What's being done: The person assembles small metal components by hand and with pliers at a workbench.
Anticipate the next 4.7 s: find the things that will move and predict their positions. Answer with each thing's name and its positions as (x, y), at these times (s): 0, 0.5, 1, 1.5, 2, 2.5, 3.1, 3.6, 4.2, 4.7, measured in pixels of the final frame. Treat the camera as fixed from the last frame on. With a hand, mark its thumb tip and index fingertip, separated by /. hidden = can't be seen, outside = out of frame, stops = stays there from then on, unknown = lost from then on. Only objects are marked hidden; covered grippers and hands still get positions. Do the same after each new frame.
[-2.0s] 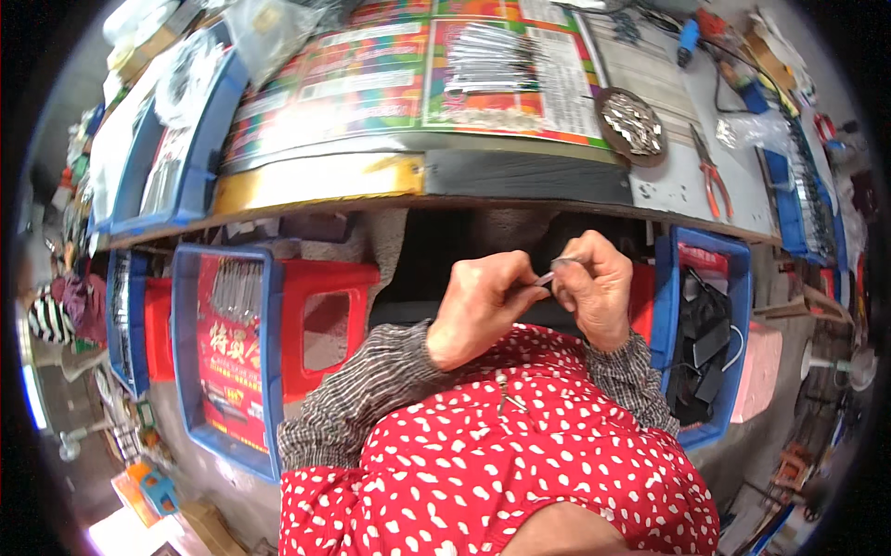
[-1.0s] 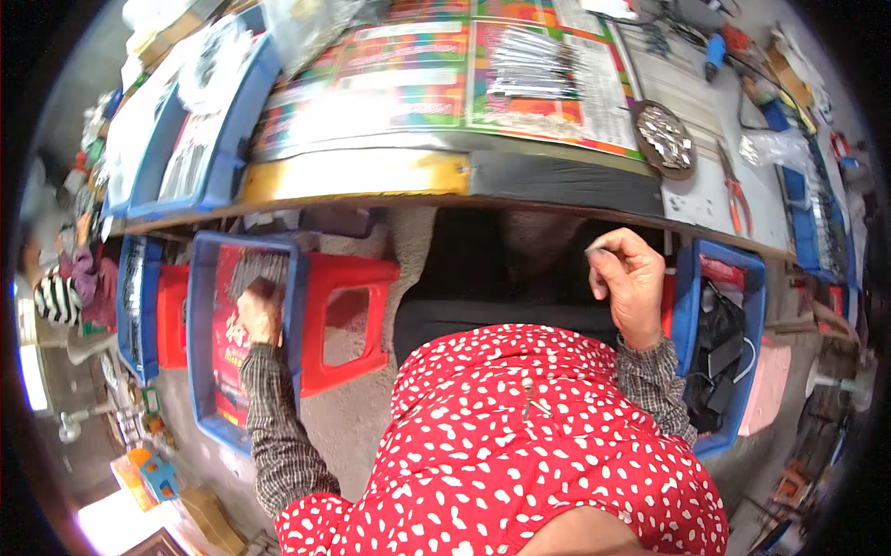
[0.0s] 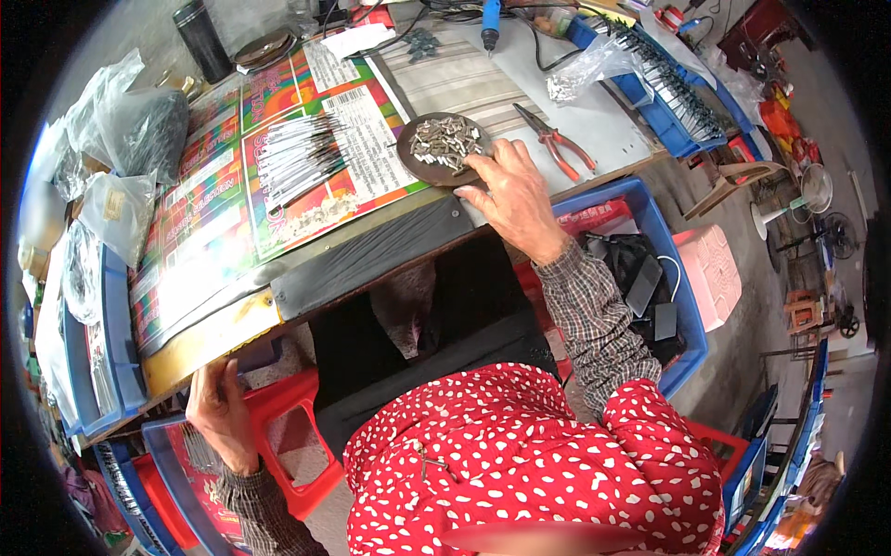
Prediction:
thin silver metal rod: hidden hidden hidden (301, 220) (308, 219) (312, 217) (335, 244) (416, 307) (407, 314) (427, 329)
tiny silver metal fitting: hidden hidden (463, 197) (449, 222) (440, 246) (437, 253) (436, 254) (429, 274) (408, 298) hidden
left hand: (225, 366)/(222, 368) (282, 224)/(280, 214) (300, 201)/(296, 197) (307, 219)/(301, 210) (310, 223)/(303, 214) (310, 225)/(305, 213) (339, 255)/(332, 248) (411, 330)/(406, 322) (407, 330)/(403, 323) (428, 337)/(422, 332)
right hand: (465, 192)/(471, 159) (472, 190)/(471, 175) (466, 204)/(469, 190) (454, 229)/(453, 216) (445, 254)/(445, 241) (441, 264)/(441, 250) (442, 260)/(436, 248) (436, 274)/(427, 266) (418, 287)/(413, 283) (429, 314)/(428, 309)

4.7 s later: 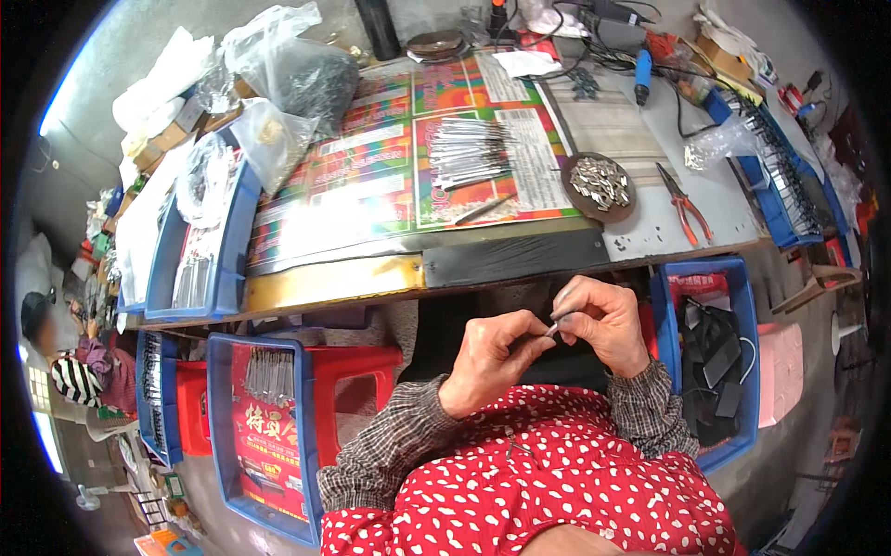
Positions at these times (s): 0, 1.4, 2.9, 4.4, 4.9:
thin silver metal rod: (548, 332) (534, 319) (538, 322) (528, 326) (529, 328)
left hand: (545, 341)/(541, 334) (533, 323)/(529, 320) (538, 333)/(531, 329) (522, 338)/(515, 334) (521, 342)/(515, 340)
right hand: (557, 319)/(558, 315) (543, 298)/(550, 302) (543, 312)/(552, 315) (549, 305)/(547, 304) (553, 306)/(555, 306)

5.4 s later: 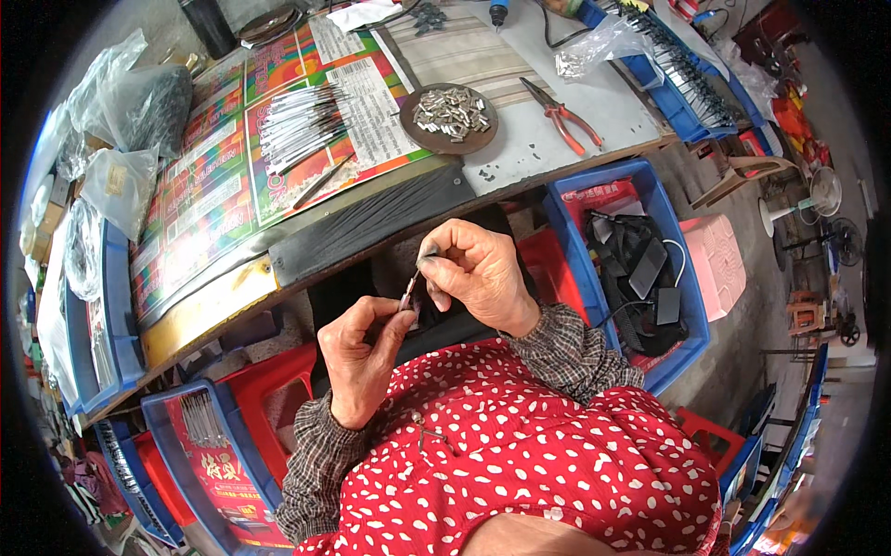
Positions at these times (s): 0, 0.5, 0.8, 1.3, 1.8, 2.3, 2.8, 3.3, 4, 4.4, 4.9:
red-handled needle-nose pliers: (557, 111) (557, 111) (557, 111) (557, 111) (557, 111) (557, 111) (556, 114) (588, 127) (452, 289) stops
thin silver metal rod: (406, 297) (409, 295) (409, 294) (409, 293) (408, 294) (409, 290) (398, 279) (391, 273) (364, 299) (367, 303) (380, 308)
left hand: (406, 314)/(397, 312) (408, 313)/(400, 311) (407, 312)/(398, 310) (404, 308)/(399, 306) (404, 309)/(399, 307) (407, 302)/(400, 302) (398, 294)/(391, 294) (398, 288)/(395, 287) (372, 314)/(371, 311) (373, 317)/(373, 315) (384, 319)/(383, 321)
right hand: (422, 263)/(422, 263) (424, 260)/(426, 262) (426, 262)/(423, 261) (421, 259)/(423, 261) (424, 259)/(424, 260) (420, 267)/(422, 263) (542, 131)/(562, 104) (586, 145)/(603, 129) (473, 319)/(467, 298) (469, 329)/(462, 305) (468, 316)/(465, 297)

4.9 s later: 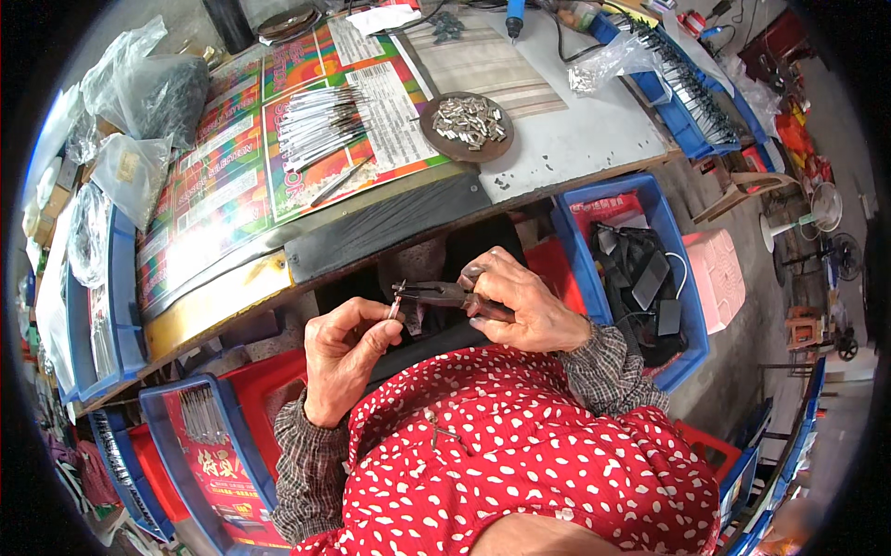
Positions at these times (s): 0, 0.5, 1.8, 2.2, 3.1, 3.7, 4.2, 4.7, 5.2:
red-handled needle-nose pliers: (459, 297) (445, 293) (444, 299) (445, 301) (447, 305) (441, 290) (444, 253) (438, 260) (493, 202)
thin silver metal rod: (394, 309) (387, 287) (384, 295) (387, 300) (388, 303) (384, 280) (418, 316) (425, 322) (405, 326)
left hand: (398, 320)/(396, 322) (385, 296)/(375, 298) (381, 305)/(372, 310) (391, 315)/(386, 311) (389, 316)/(380, 320) (382, 292)/(373, 296) (419, 332)/(408, 334) (424, 336)/(416, 336) (399, 342)/(395, 338)
right hand: (478, 320)/(476, 302) (460, 317)/(465, 303) (459, 322)/(462, 308) (459, 323)/(464, 308) (460, 326)/(465, 312) (456, 320)/(459, 300) (444, 290)/(442, 272) (443, 298)/(438, 284) (486, 239)/(492, 229)

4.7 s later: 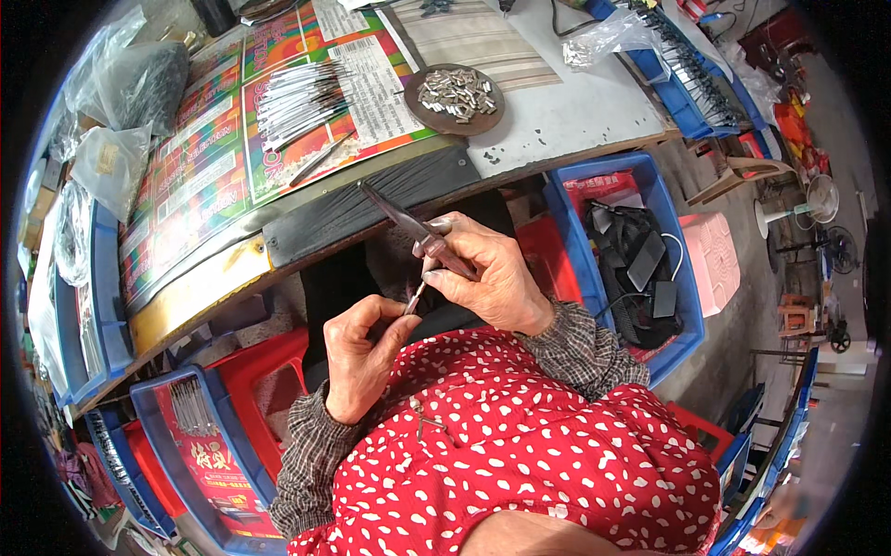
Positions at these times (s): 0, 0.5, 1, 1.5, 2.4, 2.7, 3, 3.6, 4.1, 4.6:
red-handled needle-nose pliers: (425, 238) (484, 176) (579, 110) (574, 97) stops
thin silver metal rod: (412, 303) (391, 308) (205, 364) (197, 409) hidden hidden hidden hidden hidden hidden
thin silver metal rod: (317, 160) (317, 160) (317, 160) (317, 160) (317, 160) (317, 160) (317, 160) (323, 160) (391, 248) (403, 275)
tiny silver metal fitting: hidden hidden hidden hidden hidden hidden hidden (475, 139) (429, 207) (413, 239)
left hand: (412, 318)/(403, 318) (386, 325)/(382, 321) (208, 380)/(204, 379) (202, 406)/(200, 406) (202, 346)/(199, 346) (260, 258)/(254, 252) (293, 185)/(292, 174) (316, 170)/(313, 164) (385, 268)/(382, 258) (395, 293)/(393, 286)
right hand: (431, 278)/(426, 263) (477, 216)/(483, 205) (573, 117)/(586, 116) (569, 105)/(584, 103) (488, 131)/(499, 101) (482, 140)/(493, 109) (489, 144)/(487, 118) (482, 146)/(484, 132) (436, 215)/(430, 201) (427, 229)/(418, 219)

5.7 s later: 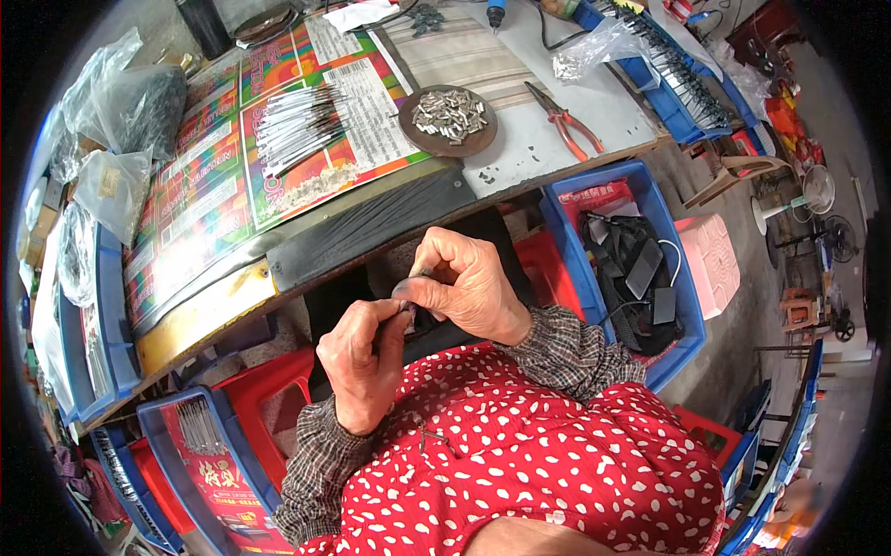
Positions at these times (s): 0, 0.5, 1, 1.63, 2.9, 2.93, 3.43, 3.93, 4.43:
right hand: (401, 289)/(409, 285) (394, 283)/(415, 286) (392, 270)/(416, 275) (401, 282)/(414, 283) (397, 296)/(413, 296) (397, 291)/(413, 292) (399, 299)/(413, 296) (407, 274)/(407, 271) (405, 279)/(406, 276)

